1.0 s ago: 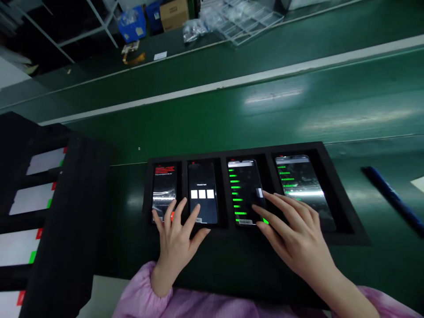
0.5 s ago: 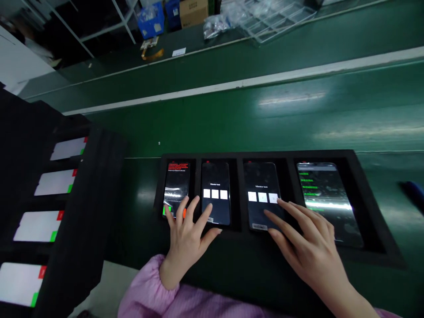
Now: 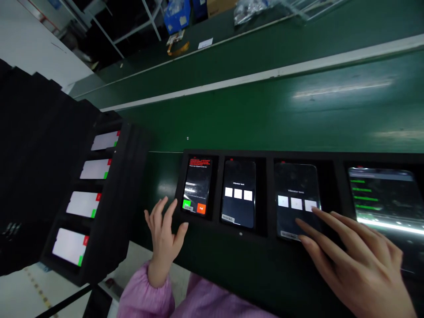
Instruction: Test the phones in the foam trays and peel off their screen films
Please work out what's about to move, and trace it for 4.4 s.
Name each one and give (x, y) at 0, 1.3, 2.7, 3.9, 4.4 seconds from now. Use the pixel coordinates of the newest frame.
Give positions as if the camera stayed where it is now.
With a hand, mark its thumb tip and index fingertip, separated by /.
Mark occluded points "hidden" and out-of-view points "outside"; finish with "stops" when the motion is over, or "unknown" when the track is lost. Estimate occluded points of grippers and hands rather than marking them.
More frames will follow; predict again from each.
left hand: (182, 217)/(177, 200) (193, 209)/(193, 195) (195, 210)/(193, 196) (194, 206)/(194, 194) (198, 202)/(196, 187)
right hand: (305, 235)/(301, 223) (301, 229)/(299, 222) (306, 230)/(300, 219) (243, 212)/(242, 199) (244, 219)/(242, 205)

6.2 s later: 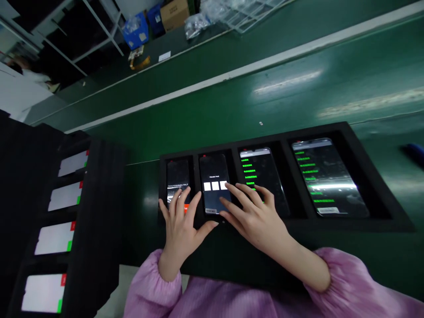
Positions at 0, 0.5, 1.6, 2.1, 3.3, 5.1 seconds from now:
black foam tray with four slots: (268, 182) (268, 182) (268, 182) (268, 182) (248, 185) (264, 189)
black smartphone: (327, 177) (327, 177) (327, 177) (327, 177) (327, 177) outside
left hand: (212, 216)/(199, 193) (216, 218)/(206, 197) (215, 220)/(206, 201) (218, 218)/(204, 196) (150, 160)/(155, 156) (172, 164)/(171, 164)
right hand: (221, 208)/(221, 199) (247, 207)/(244, 196) (367, 215)/(358, 193) (357, 212)/(343, 196) (381, 121)/(351, 116) outside

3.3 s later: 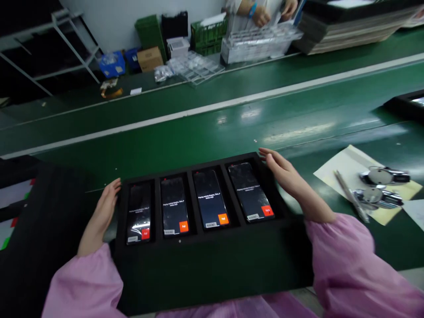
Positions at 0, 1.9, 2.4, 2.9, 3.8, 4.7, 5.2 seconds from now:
black smartphone: (250, 191) (284, 192) (265, 194) (252, 195) (247, 193) stops
left hand: (109, 185)/(118, 180) (134, 187)/(135, 187) (134, 186)/(132, 186) (129, 199)/(128, 196) (165, 188)/(165, 189) unknown
right hand: (266, 154)/(257, 149) (302, 161)/(287, 153) unknown

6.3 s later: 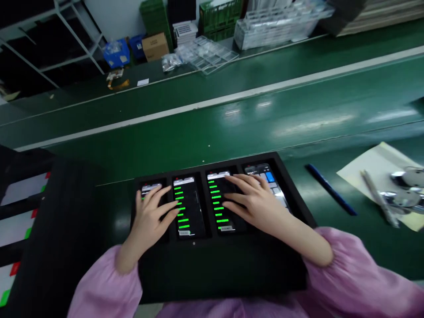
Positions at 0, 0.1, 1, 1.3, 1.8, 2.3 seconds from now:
left hand: (174, 203)/(176, 198) (155, 206)/(157, 198) (140, 201)/(141, 192) (144, 203)/(142, 192) (148, 204)/(148, 196) (147, 204)/(147, 195)
right hand: (225, 194)/(226, 189) (249, 191)/(246, 185) (255, 184)/(252, 179) (217, 192)/(214, 184) (210, 189)/(211, 184) (179, 198)/(179, 192)

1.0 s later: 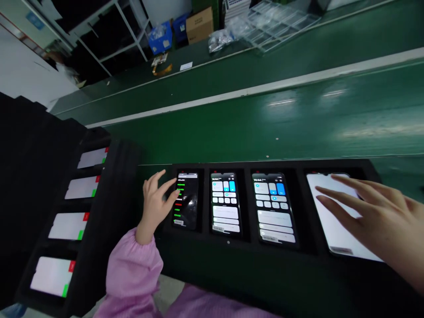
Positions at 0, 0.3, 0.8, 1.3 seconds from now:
right hand: (326, 197)/(318, 190) (267, 197)/(262, 185) (258, 191)/(257, 185) (216, 192)/(216, 186)

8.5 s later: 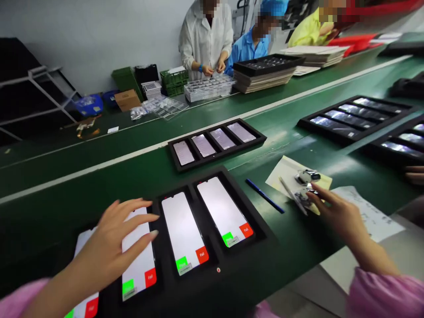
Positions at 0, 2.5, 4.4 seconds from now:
clear screen film: hidden (227, 226) (222, 211)
left hand: (144, 234)/(152, 219) (187, 209)/(196, 211) (119, 222)/(120, 221)
right hand: (310, 193)/(306, 184) (265, 242)/(248, 248) (184, 205)/(184, 213)

